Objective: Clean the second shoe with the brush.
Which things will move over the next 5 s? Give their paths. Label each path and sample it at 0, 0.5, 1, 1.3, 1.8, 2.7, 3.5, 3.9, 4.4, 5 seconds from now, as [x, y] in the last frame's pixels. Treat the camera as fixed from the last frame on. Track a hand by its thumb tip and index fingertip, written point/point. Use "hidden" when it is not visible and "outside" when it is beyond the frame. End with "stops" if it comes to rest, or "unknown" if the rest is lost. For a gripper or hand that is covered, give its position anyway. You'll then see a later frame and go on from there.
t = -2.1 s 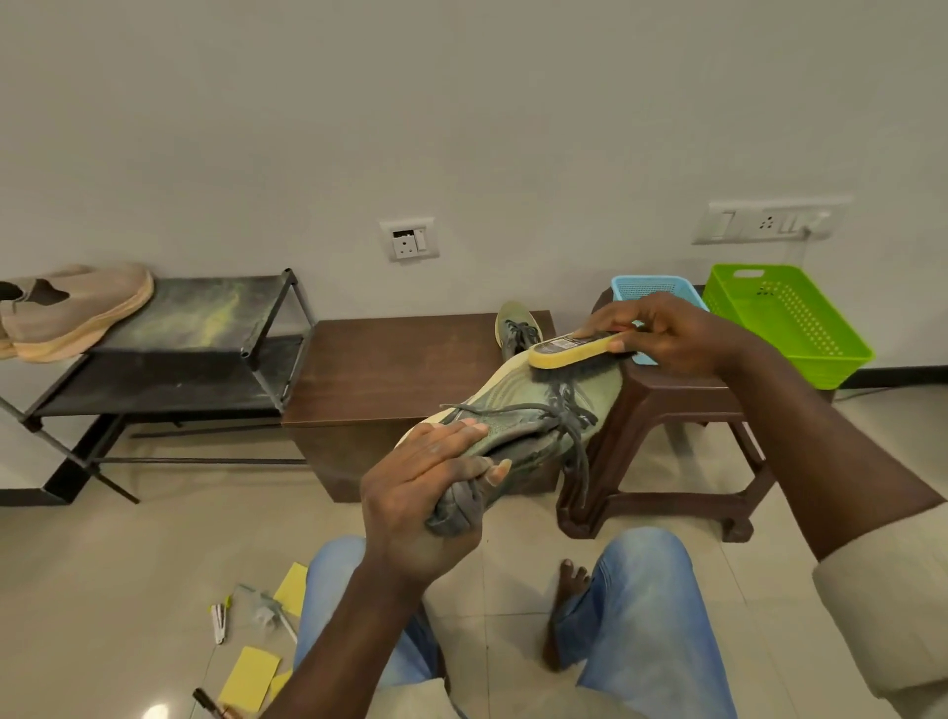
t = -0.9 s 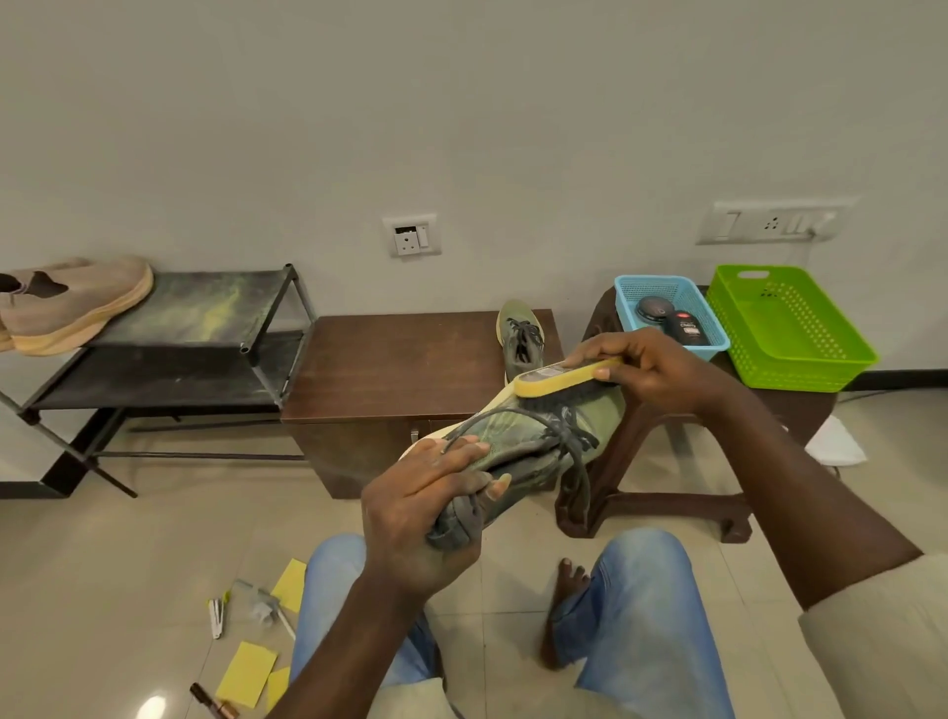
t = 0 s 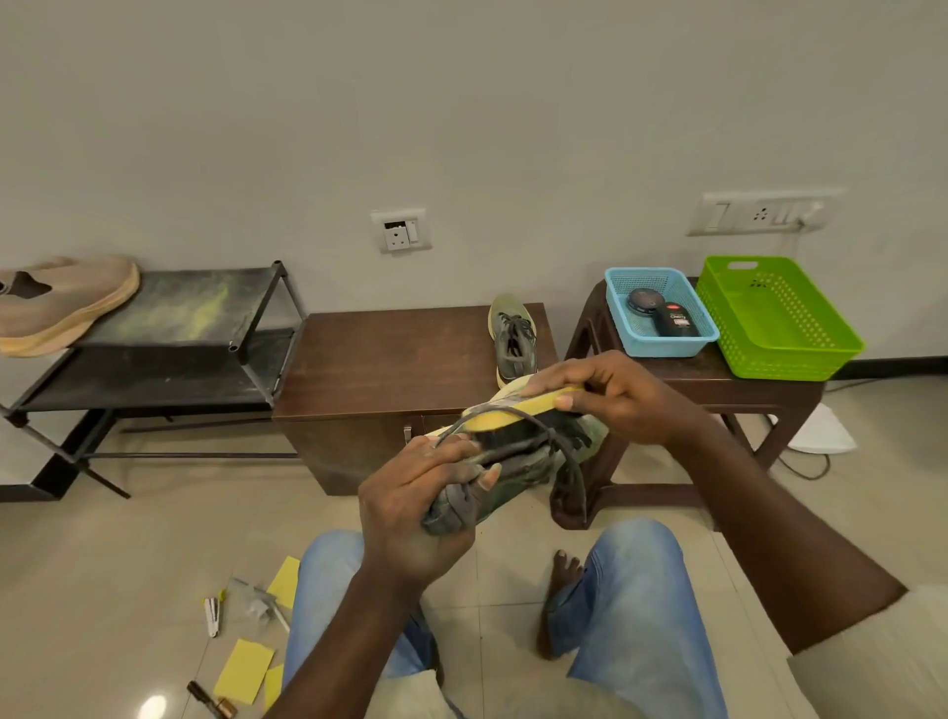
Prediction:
gray-green laced sneaker: [512, 452] [509, 454] [514, 448] [519, 448] [524, 451] [524, 459] [501, 434] [504, 421] [511, 424] [517, 432]
yellow shoe brush: [520, 411] [527, 405] [529, 396] [512, 398] [519, 395] [552, 415] [562, 377] [597, 345] [548, 371] [604, 361]
left hand: [485, 469]/[484, 466] [485, 474]/[477, 466] [485, 470]/[480, 467] [501, 466]/[493, 466] [500, 467]/[489, 465] [496, 475]/[483, 470] [468, 453]/[458, 451] [465, 448]/[457, 445] [479, 452]/[471, 452] [475, 463]/[464, 462]
right hand: [556, 401]/[524, 394] [558, 404]/[528, 390] [559, 397]/[537, 390] [543, 398]/[519, 389] [557, 394]/[532, 386] [583, 407]/[561, 404] [589, 387]/[571, 381] [609, 371]/[607, 346] [569, 392]/[560, 368] [620, 382]/[619, 357]

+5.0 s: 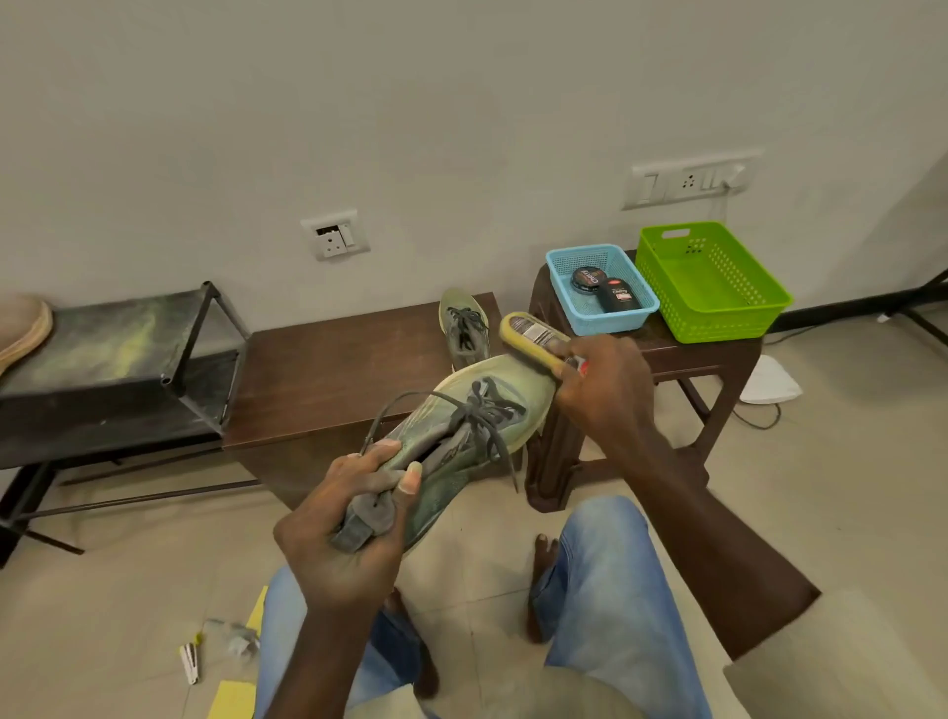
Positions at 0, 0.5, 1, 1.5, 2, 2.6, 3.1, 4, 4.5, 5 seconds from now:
gray-green laced sneaker: [452, 434] [450, 430] [460, 450] [462, 456] [471, 468] [462, 460] [457, 467] [439, 457] [443, 453] [430, 428]
yellow shoe brush: [542, 347] [527, 337] [509, 365] [479, 388] [483, 400] [491, 395] [483, 411] [433, 395] [458, 383] [504, 343]
left hand: [410, 473]/[401, 473] [415, 471]/[407, 479] [417, 475]/[409, 481] [429, 473]/[420, 475] [432, 481]/[425, 479] [424, 477]/[418, 476] [419, 473]/[411, 477] [414, 460]/[402, 460] [415, 463]/[406, 463] [398, 448]/[393, 452]
right hand: [560, 366]/[557, 342] [548, 351]/[539, 335] [532, 360]/[513, 359] [508, 386]/[489, 384] [513, 393]/[490, 390] [518, 389]/[496, 387] [511, 402]/[494, 406] [469, 392]/[458, 394] [492, 385]/[478, 386] [521, 364]/[519, 353]

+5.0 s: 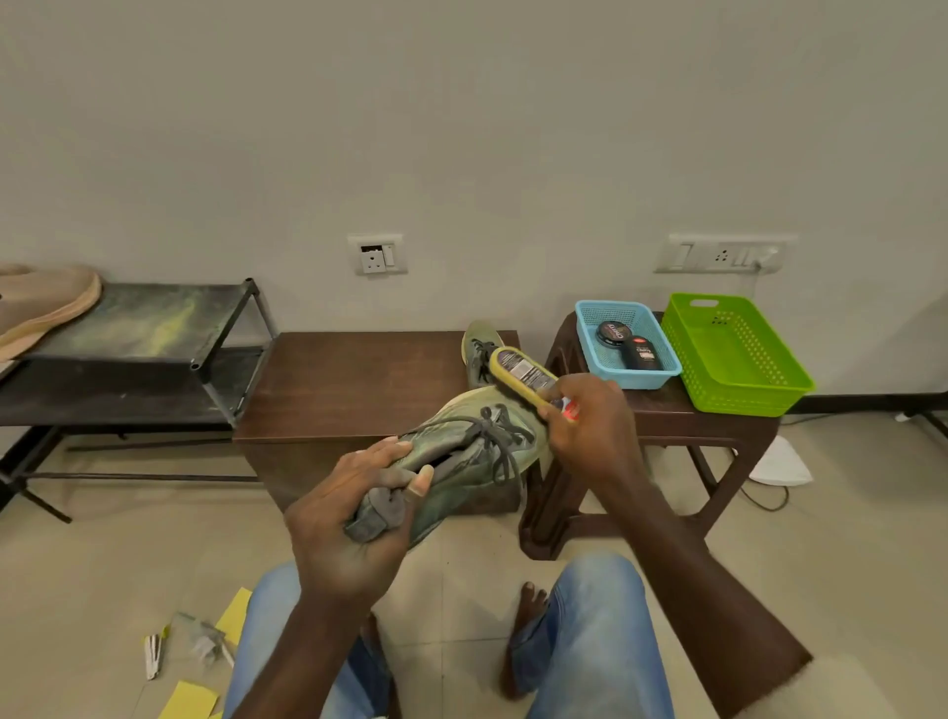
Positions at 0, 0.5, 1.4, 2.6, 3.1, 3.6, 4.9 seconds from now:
gray-green laced sneaker: [455, 457] [454, 427] [446, 384] [467, 381] [451, 392] [496, 403] [468, 431]
yellow shoe brush: [530, 384] [561, 352] [518, 329] [534, 358] [483, 427] [571, 327] [500, 357]
left hand: [422, 471]/[415, 474] [405, 438]/[400, 444] [403, 407]/[396, 396] [438, 411]/[440, 411] [423, 423]/[424, 414] [470, 431]/[464, 429] [413, 438]/[421, 439]
right hand: [544, 407]/[544, 396] [558, 368]/[568, 359] [503, 350]/[522, 329] [512, 363]/[553, 320] [458, 446]/[492, 389] [578, 342]/[579, 320] [534, 348]/[509, 335]

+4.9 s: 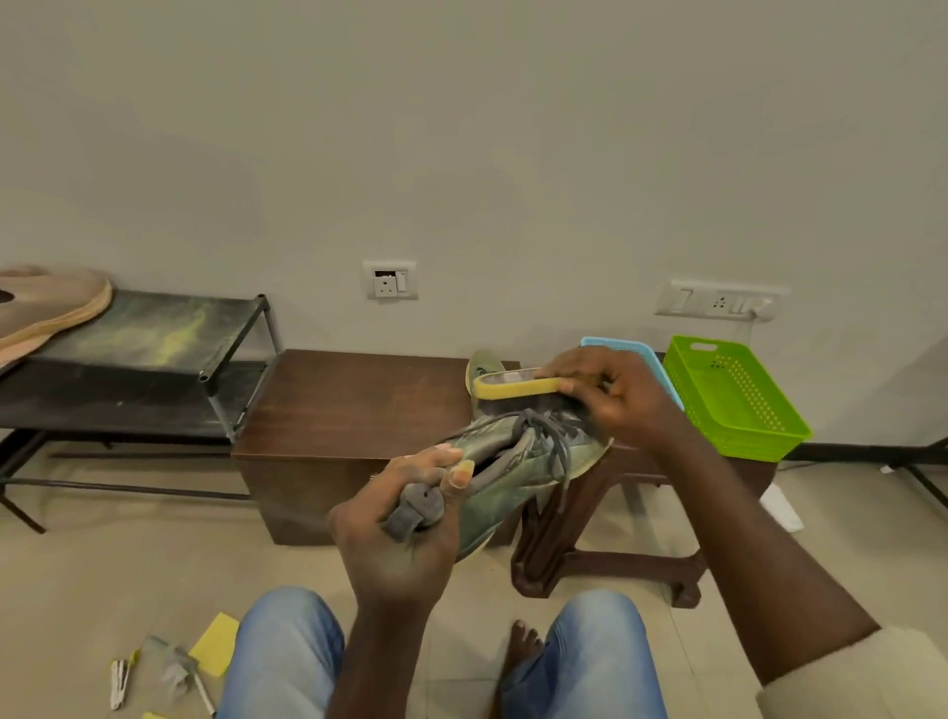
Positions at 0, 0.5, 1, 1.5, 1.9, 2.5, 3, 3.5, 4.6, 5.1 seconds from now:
gray-green laced sneaker: [507, 460] [493, 464] [485, 453] [496, 459] [503, 451] [472, 426] [468, 436] [479, 427] [482, 439] [500, 449]
yellow shoe brush: [526, 388] [511, 402] [541, 409] [542, 392] [528, 393] [551, 391] [503, 444] [485, 516] [519, 452] [562, 416]
left hand: [455, 463]/[458, 465] [452, 465]/[445, 457] [441, 453]/[436, 451] [451, 454]/[447, 458] [457, 449]/[454, 452] [399, 432]/[413, 434] [414, 436]/[419, 440] [411, 435]/[417, 438] [444, 435]/[442, 433] [455, 444]/[453, 439]
right hand: [560, 381]/[536, 368] [547, 400]/[527, 389] [553, 433]/[551, 403] [561, 404]/[553, 387] [549, 404]/[541, 391] [536, 405]/[569, 362] [480, 448]/[525, 396] [464, 547]/[478, 478] [503, 460]/[511, 443] [547, 422]/[571, 385]

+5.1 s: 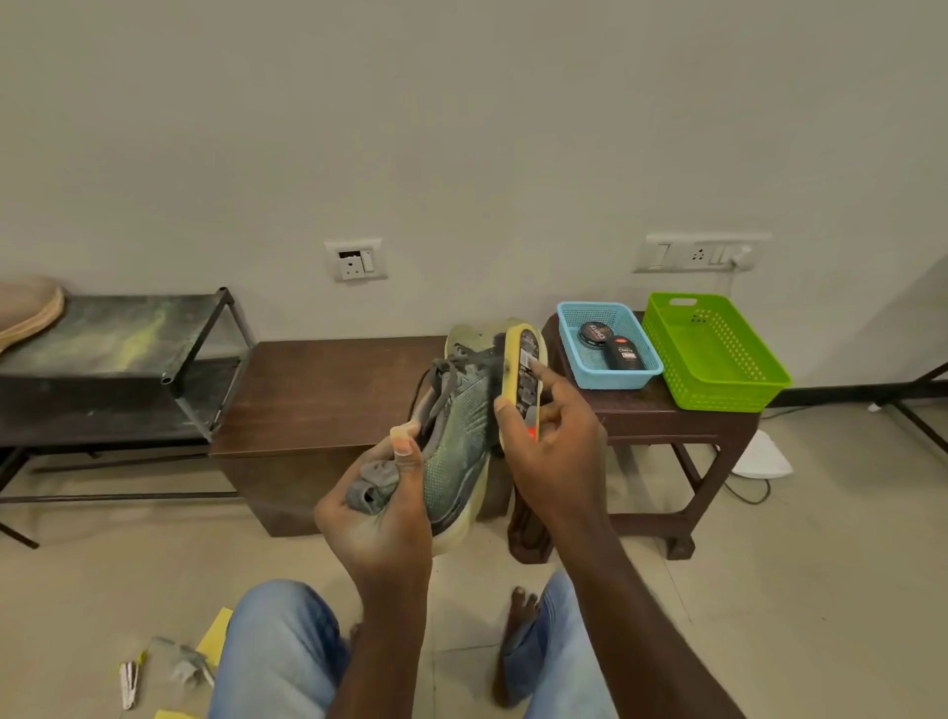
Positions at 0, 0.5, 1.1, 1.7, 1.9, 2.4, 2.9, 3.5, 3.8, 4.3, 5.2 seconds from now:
gray-green laced sneaker: [453, 430] [444, 408] [450, 422] [468, 421] [448, 413] [464, 416] [465, 411] [463, 423] [477, 439] stops
yellow shoe brush: [520, 388] [460, 503] [483, 464] [541, 401] [467, 494] [550, 367] [566, 352] [560, 331] [508, 364] stops
left hand: [400, 429]/[405, 423] [395, 430]/[395, 430] [414, 438]/[404, 429] [425, 436]/[419, 423] [401, 432]/[406, 423] [421, 437]/[417, 427] [421, 445]/[433, 448] [426, 452]/[433, 469] [434, 462]/[437, 476] [435, 454]/[437, 468] [432, 459]/[433, 475]
right hand: [502, 397]/[529, 355] [438, 525]/[471, 415] [459, 471]/[482, 417] [525, 396]/[557, 369] [439, 508]/[467, 455] [538, 359]/[560, 349] [557, 348]/[571, 335] [579, 347]/[565, 314] [540, 362]/[507, 351] [535, 356]/[500, 355] [533, 347]/[501, 345]

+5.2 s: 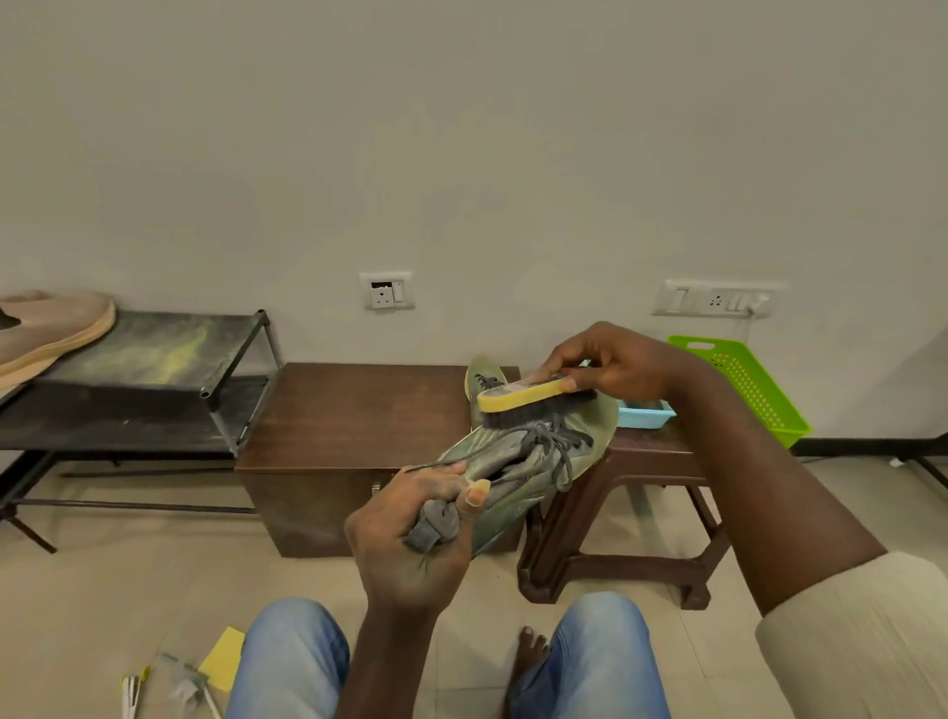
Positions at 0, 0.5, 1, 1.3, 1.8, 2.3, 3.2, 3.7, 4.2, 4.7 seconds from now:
gray-green laced sneaker: [520, 461] [507, 466] [497, 463] [496, 465] [499, 458] [488, 439] [484, 459] [473, 440] [471, 443] [470, 483]
yellow shoe brush: [533, 396] [547, 399] [520, 397] [548, 387] [564, 372] [560, 392] [543, 404] [484, 497] [531, 440] [490, 429]
left hand: [475, 479]/[472, 495] [467, 478]/[465, 486] [454, 469]/[451, 481] [448, 471]/[454, 477] [452, 468]/[450, 474] [450, 455]/[448, 452] [434, 455]/[446, 457] [419, 450]/[434, 460] [449, 474]/[448, 489] [445, 497]/[439, 514]
right hand: [561, 382]/[532, 378] [570, 392]/[547, 391] [552, 392]/[531, 398] [578, 392]/[563, 392] [578, 382]/[571, 373] [547, 392]/[567, 371] [532, 401]/[555, 382] [469, 525]/[480, 488] [527, 457]/[531, 437] [526, 430]/[493, 414]

